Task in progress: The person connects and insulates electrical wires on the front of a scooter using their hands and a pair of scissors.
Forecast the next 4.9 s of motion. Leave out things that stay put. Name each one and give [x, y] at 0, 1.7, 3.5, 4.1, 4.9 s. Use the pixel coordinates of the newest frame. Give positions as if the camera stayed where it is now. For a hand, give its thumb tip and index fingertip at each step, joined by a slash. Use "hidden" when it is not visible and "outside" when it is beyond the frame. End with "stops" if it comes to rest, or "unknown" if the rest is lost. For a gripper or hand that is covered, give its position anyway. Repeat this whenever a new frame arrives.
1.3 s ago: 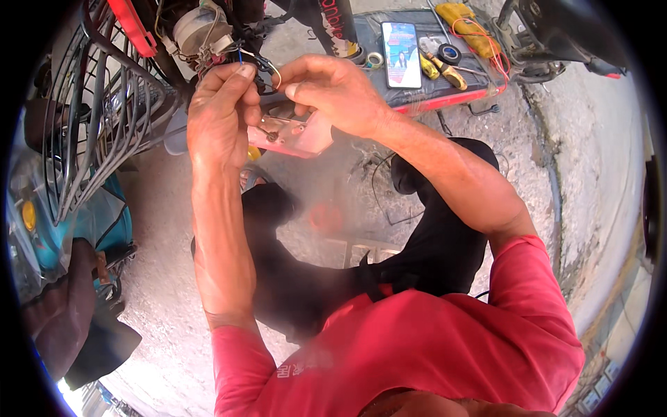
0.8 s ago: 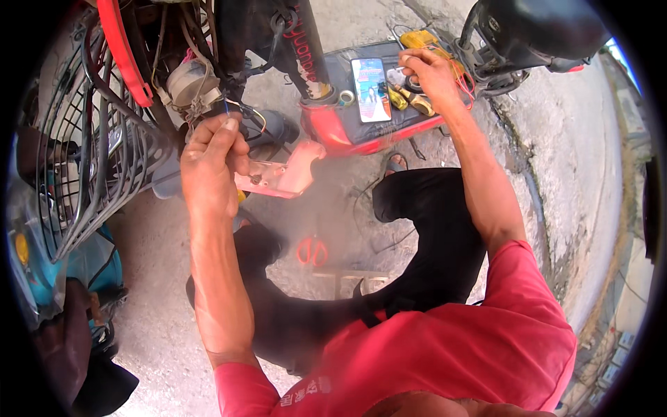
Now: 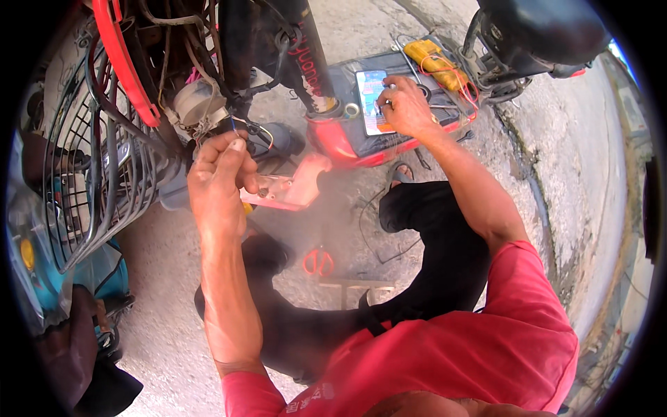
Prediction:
black electrical tape roll: [389, 96] [415, 94] [408, 97] [403, 101] [398, 99]
left hand: [236, 140]/[242, 134] [236, 145]/[239, 139] [243, 147]/[247, 142] [248, 147]/[249, 143] [248, 149]/[251, 145]
right hand: [388, 104]/[384, 99] [410, 102]/[414, 95] [402, 102]/[402, 93] [399, 105]/[397, 99] [395, 109]/[393, 91]

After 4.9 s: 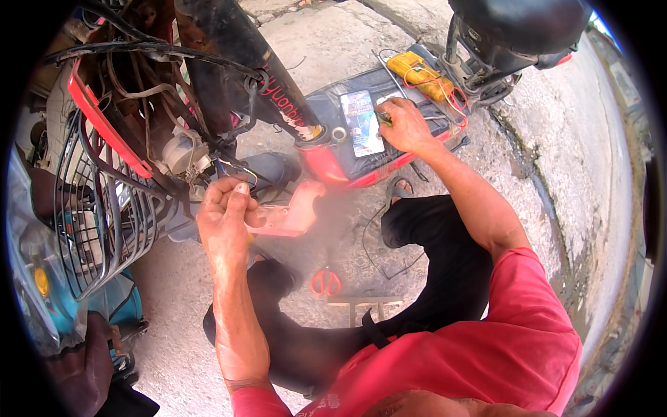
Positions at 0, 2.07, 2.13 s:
right hand: [384, 126]/[380, 109] [395, 104]/[392, 104] [387, 114]/[378, 115]

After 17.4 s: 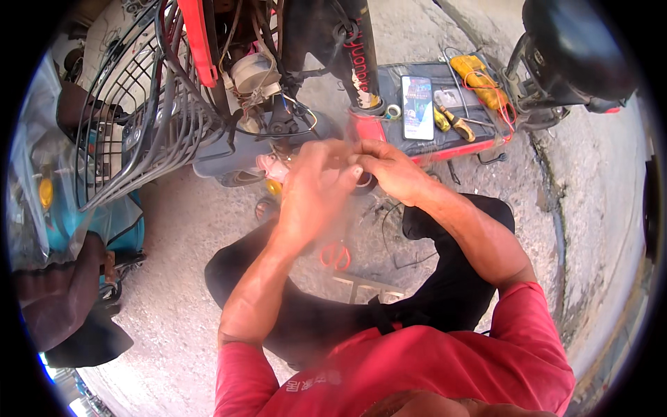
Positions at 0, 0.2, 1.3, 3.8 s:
black electrical tape roll: [363, 178] [367, 165] [357, 168] [369, 175]
left hand: [351, 171]/[341, 154] [365, 159]/[342, 133] [342, 157]/[334, 137] [342, 177]/[346, 168]
right hand: [352, 162]/[344, 165] [355, 142]/[341, 145] [348, 137]/[333, 154] [358, 151]/[353, 163]

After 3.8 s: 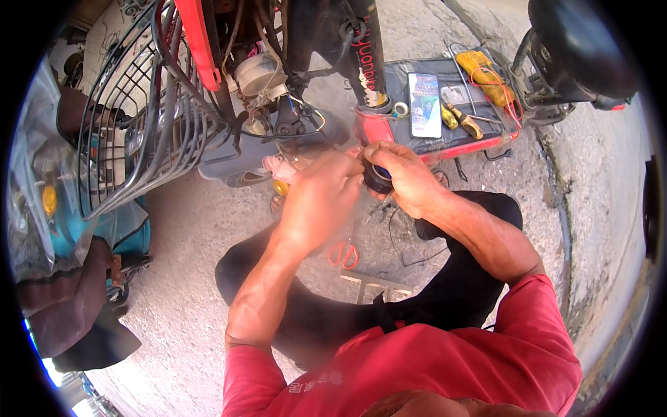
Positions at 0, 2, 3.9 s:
black electrical tape roll: [378, 175] [389, 170] [392, 175]
left hand: [351, 177]/[355, 169] [371, 189]/[365, 170] [380, 197]/[373, 186]
right hand: [367, 151]/[362, 163] [383, 142]/[366, 149] [390, 152]/[373, 155]

